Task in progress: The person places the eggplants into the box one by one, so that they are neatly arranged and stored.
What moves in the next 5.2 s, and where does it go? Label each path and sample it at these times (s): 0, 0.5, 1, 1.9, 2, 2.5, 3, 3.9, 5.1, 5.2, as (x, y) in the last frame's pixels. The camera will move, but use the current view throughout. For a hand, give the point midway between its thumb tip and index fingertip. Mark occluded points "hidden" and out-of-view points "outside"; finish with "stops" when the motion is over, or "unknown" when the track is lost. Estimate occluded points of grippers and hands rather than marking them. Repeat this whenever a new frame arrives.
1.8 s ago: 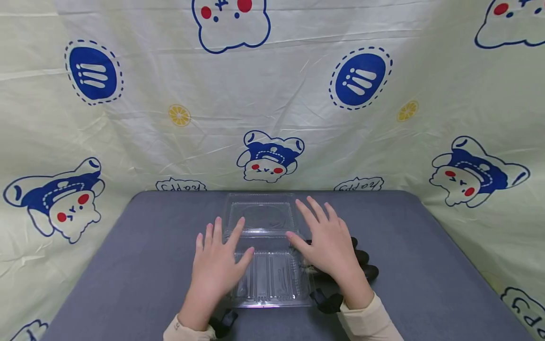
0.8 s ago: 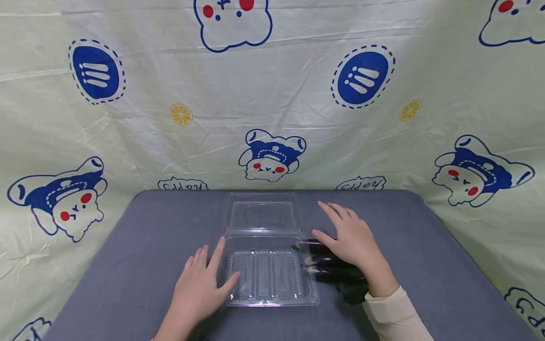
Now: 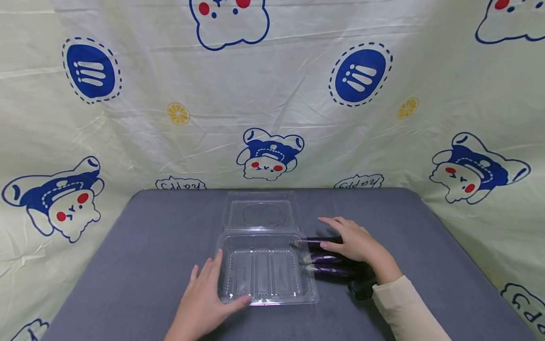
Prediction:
purple eggplant: (323, 243) (323, 242) (327, 236) (338, 228) (342, 225) (326, 221) (289, 239) (267, 255) (264, 252) (264, 252)
right hand: (329, 229) (327, 232) (325, 231) (338, 224) (342, 221) (324, 217) (290, 237) (268, 253) (281, 243) (291, 239)

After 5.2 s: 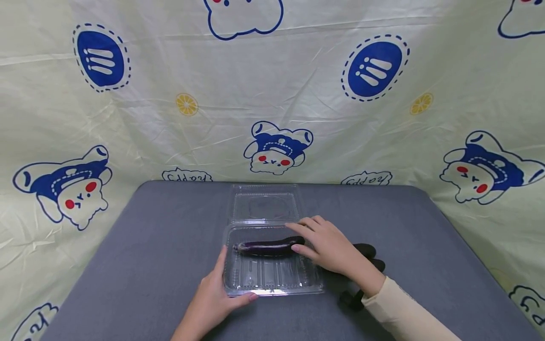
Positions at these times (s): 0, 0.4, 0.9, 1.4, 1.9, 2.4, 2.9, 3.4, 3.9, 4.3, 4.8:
purple eggplant: (344, 252) (344, 252) (344, 250) (345, 246) (347, 230) (314, 232) (287, 252) (281, 261) (273, 261) stops
right hand: (298, 235) (332, 239) (341, 242) (341, 242) (344, 227) (311, 232) (287, 251) (278, 257) (271, 262) (273, 259) (314, 245)

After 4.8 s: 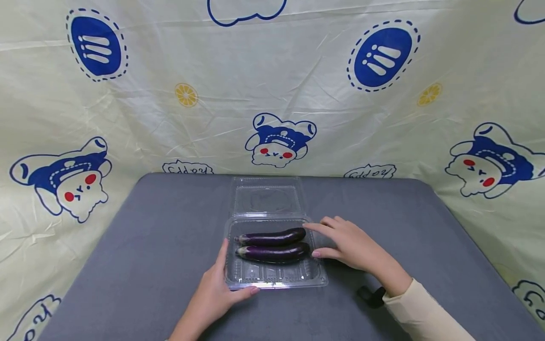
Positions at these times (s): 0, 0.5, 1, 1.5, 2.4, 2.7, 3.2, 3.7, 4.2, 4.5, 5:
purple eggplant: (350, 261) (349, 260) (351, 239) (319, 232) (282, 265) (278, 267) (276, 267) stops
left hand: (252, 260) (252, 258) (252, 258) (251, 259) (251, 258) (251, 258) (252, 258) (252, 259) (251, 258) (249, 256) (238, 227)
right hand: (317, 239) (342, 260) (351, 235) (320, 231) (287, 264) (280, 267) (278, 268) (275, 268) (279, 267) (290, 257) (311, 227)

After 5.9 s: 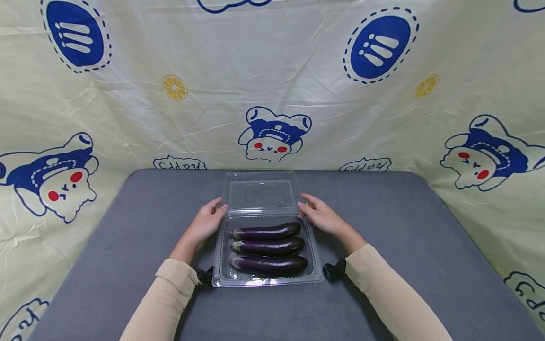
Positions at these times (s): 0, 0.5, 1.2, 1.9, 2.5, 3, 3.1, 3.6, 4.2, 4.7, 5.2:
left hand: (234, 200) (236, 197) (234, 200) (231, 215) (230, 219) (231, 227) (232, 228) (229, 244) (230, 251) (232, 246) (234, 240)
right hand: (308, 198) (309, 193) (314, 199) (319, 212) (319, 218) (318, 225) (319, 226) (322, 239) (324, 246) (321, 242) (322, 236)

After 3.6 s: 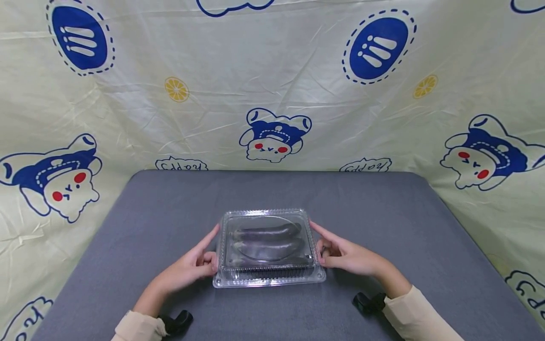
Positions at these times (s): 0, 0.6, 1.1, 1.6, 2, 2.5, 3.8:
clear plastic clamshell box: (268, 248) (267, 248) (268, 244) (269, 236) stops
purple eggplant: (267, 233) (267, 233) (268, 229) (269, 224) stops
purple eggplant: (269, 248) (269, 248) (268, 245) (270, 238) stops
purple eggplant: (270, 265) (269, 265) (269, 261) (271, 254) (271, 250) stops

